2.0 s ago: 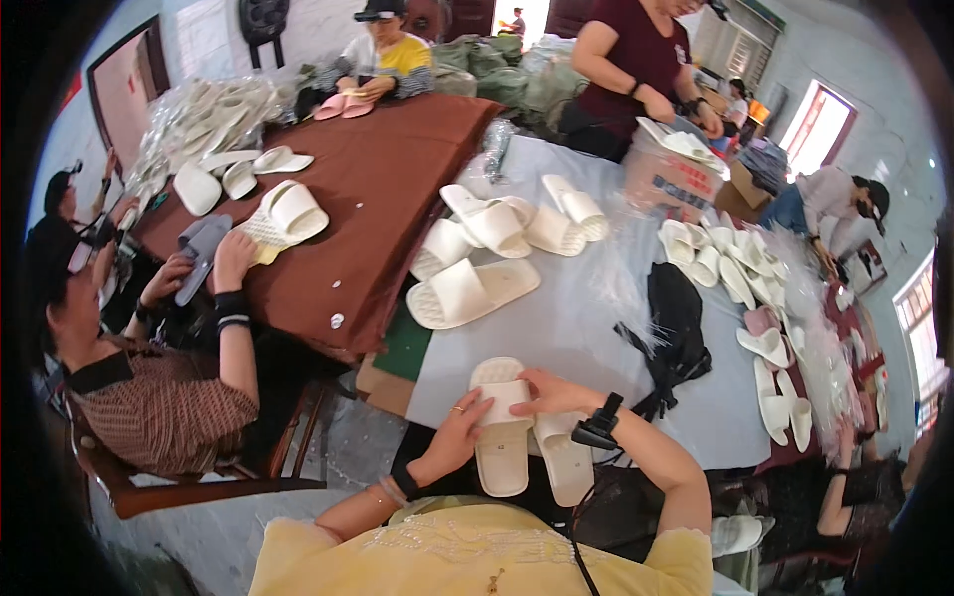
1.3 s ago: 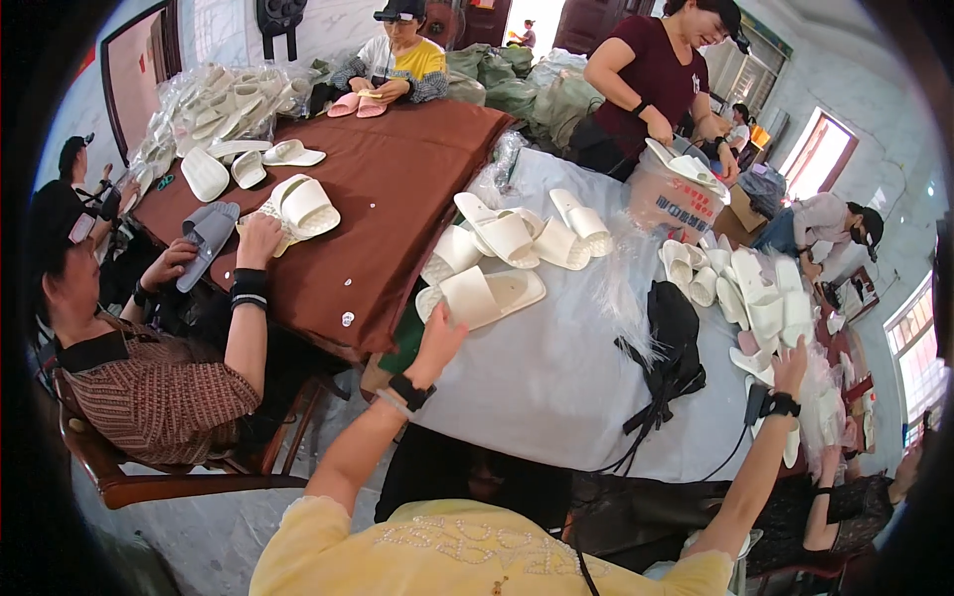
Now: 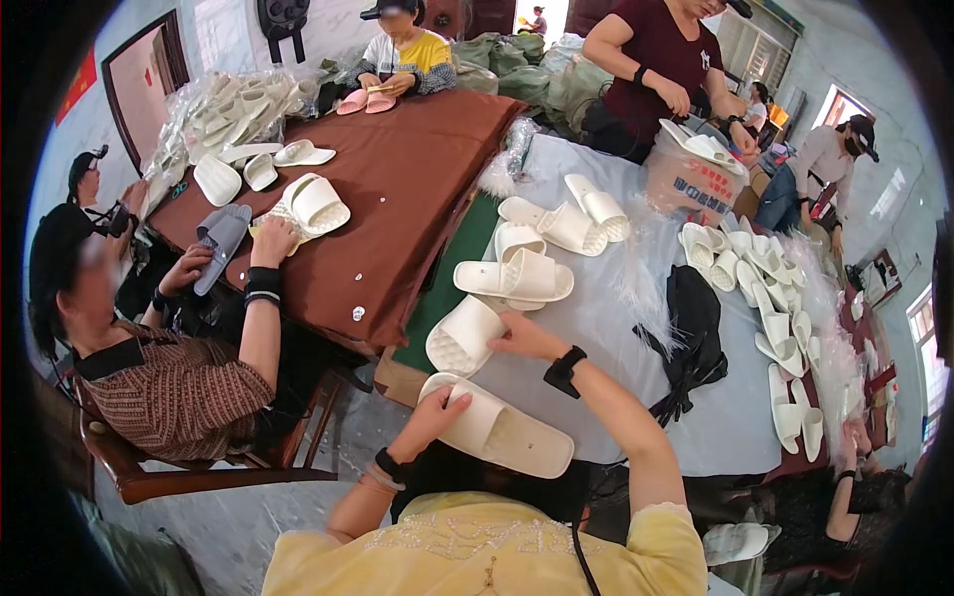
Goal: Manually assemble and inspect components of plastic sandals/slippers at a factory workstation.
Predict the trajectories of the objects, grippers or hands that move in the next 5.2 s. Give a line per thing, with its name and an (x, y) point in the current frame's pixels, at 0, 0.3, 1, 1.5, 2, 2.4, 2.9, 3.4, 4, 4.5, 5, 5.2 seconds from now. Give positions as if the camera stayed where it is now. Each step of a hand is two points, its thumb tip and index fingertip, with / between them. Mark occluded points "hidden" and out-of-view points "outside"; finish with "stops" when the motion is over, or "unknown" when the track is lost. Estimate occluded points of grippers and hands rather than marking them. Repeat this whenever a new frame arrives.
cream slide slipper: (496, 428) (493, 396) (495, 397) (484, 389) (519, 383) (529, 374) stops
cream slide slipper: (468, 332) (468, 311) (569, 394) (562, 397) (573, 388) (581, 384) stops
thin clear plastic tie: hidden hidden hidden hidden hidden hidden hidden (545, 451) (534, 449) (497, 457) (458, 465) (451, 460)
left hand: (469, 398)/(470, 398) (467, 377)/(469, 370) (521, 343)/(518, 323) (461, 415)/(447, 372) (495, 394)/(496, 352) (476, 432)/(467, 396) (490, 436)/(483, 404) (554, 431)/(561, 425) (550, 430)/(550, 435) (483, 491)/(487, 490) (438, 482)/(439, 486) (423, 484)/(422, 490)
right hand: (494, 340)/(494, 320) (494, 312)/(494, 312) (541, 423)/(545, 404) (575, 413)/(589, 388) (602, 403)/(607, 410) (621, 418)/(631, 415) (632, 423)/(628, 428) (543, 465)/(537, 467) (602, 331)/(605, 318) (614, 315)/(621, 298) (662, 361)/(660, 358) (630, 430)/(624, 432)

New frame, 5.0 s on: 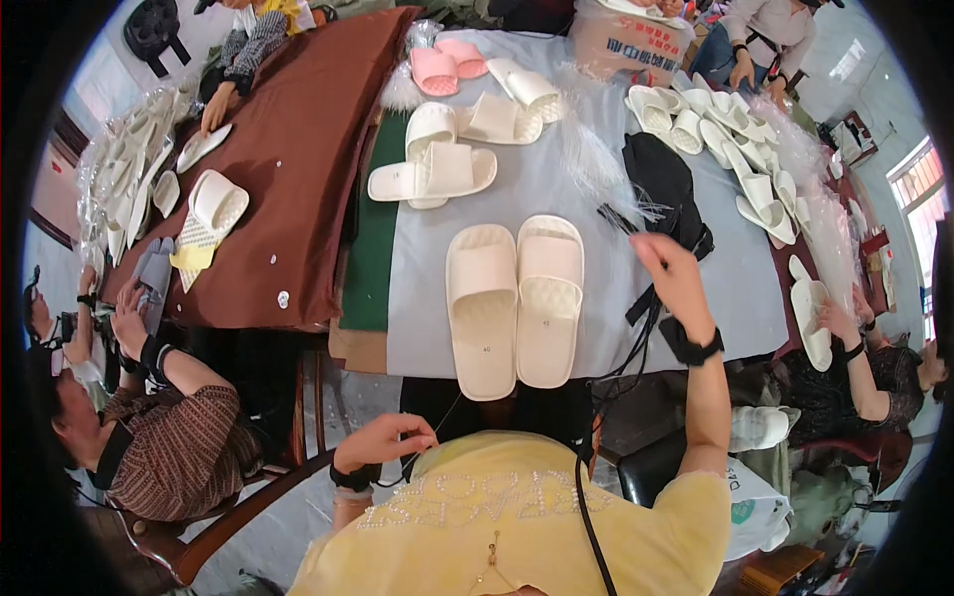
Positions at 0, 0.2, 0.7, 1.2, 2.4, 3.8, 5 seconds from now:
thin clear plastic tie: (443, 419) (435, 415) (449, 420) (538, 389) (554, 335) (565, 293) (572, 236)
left hand: (428, 444)/(431, 446) (415, 451)/(417, 455) (433, 447)/(439, 453) (517, 415)/(535, 410) (432, 382)/(456, 352) (548, 318)/(556, 322) (552, 318)/(560, 313)
right hand: (638, 253)/(636, 248) (618, 339)/(613, 340) (496, 417)/(474, 395) (555, 333)/(528, 359) (629, 303)/(600, 305) (592, 267)/(586, 275) (591, 175)/(580, 173)

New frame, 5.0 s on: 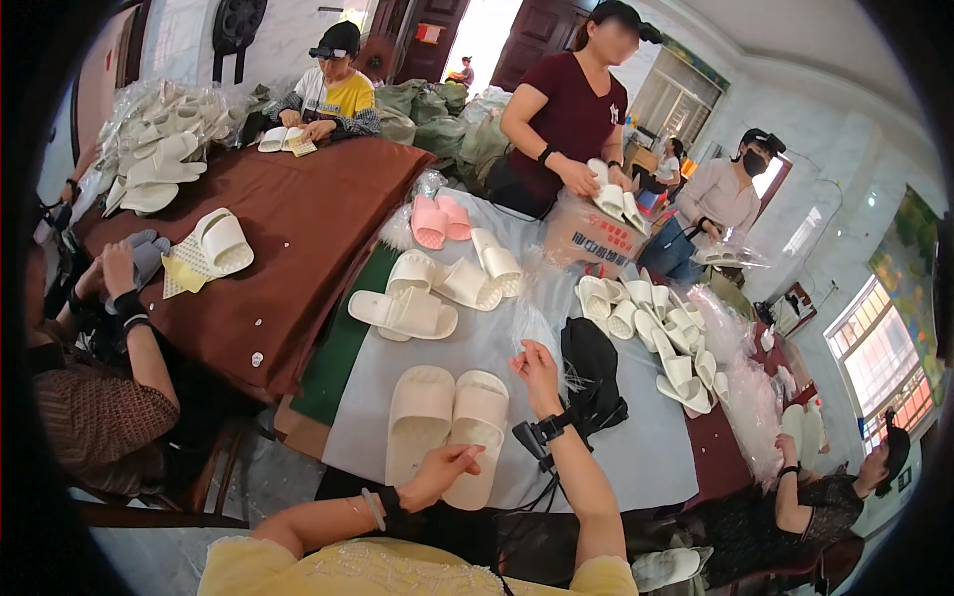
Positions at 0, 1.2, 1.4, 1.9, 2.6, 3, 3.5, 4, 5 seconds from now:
thin clear plastic tie: (504, 390) hidden hidden (455, 391) (452, 372) (455, 373) (447, 375) stops
left hand: (475, 452)/(482, 451) (424, 407)/(429, 412) (425, 408)/(431, 414) (451, 414)/(457, 410) (443, 373)/(447, 373) (440, 373)/(440, 375) (433, 367)/(437, 370) (429, 365)/(438, 369) (437, 371)/(441, 374)
right hand: (530, 345)/(521, 342) (421, 394)/(425, 393) (424, 390)/(425, 389) (444, 369)/(444, 362) (464, 366)/(458, 361) (475, 360)/(467, 350) (460, 372)/(461, 371) (452, 378)/(454, 375) (449, 379)/(451, 376)

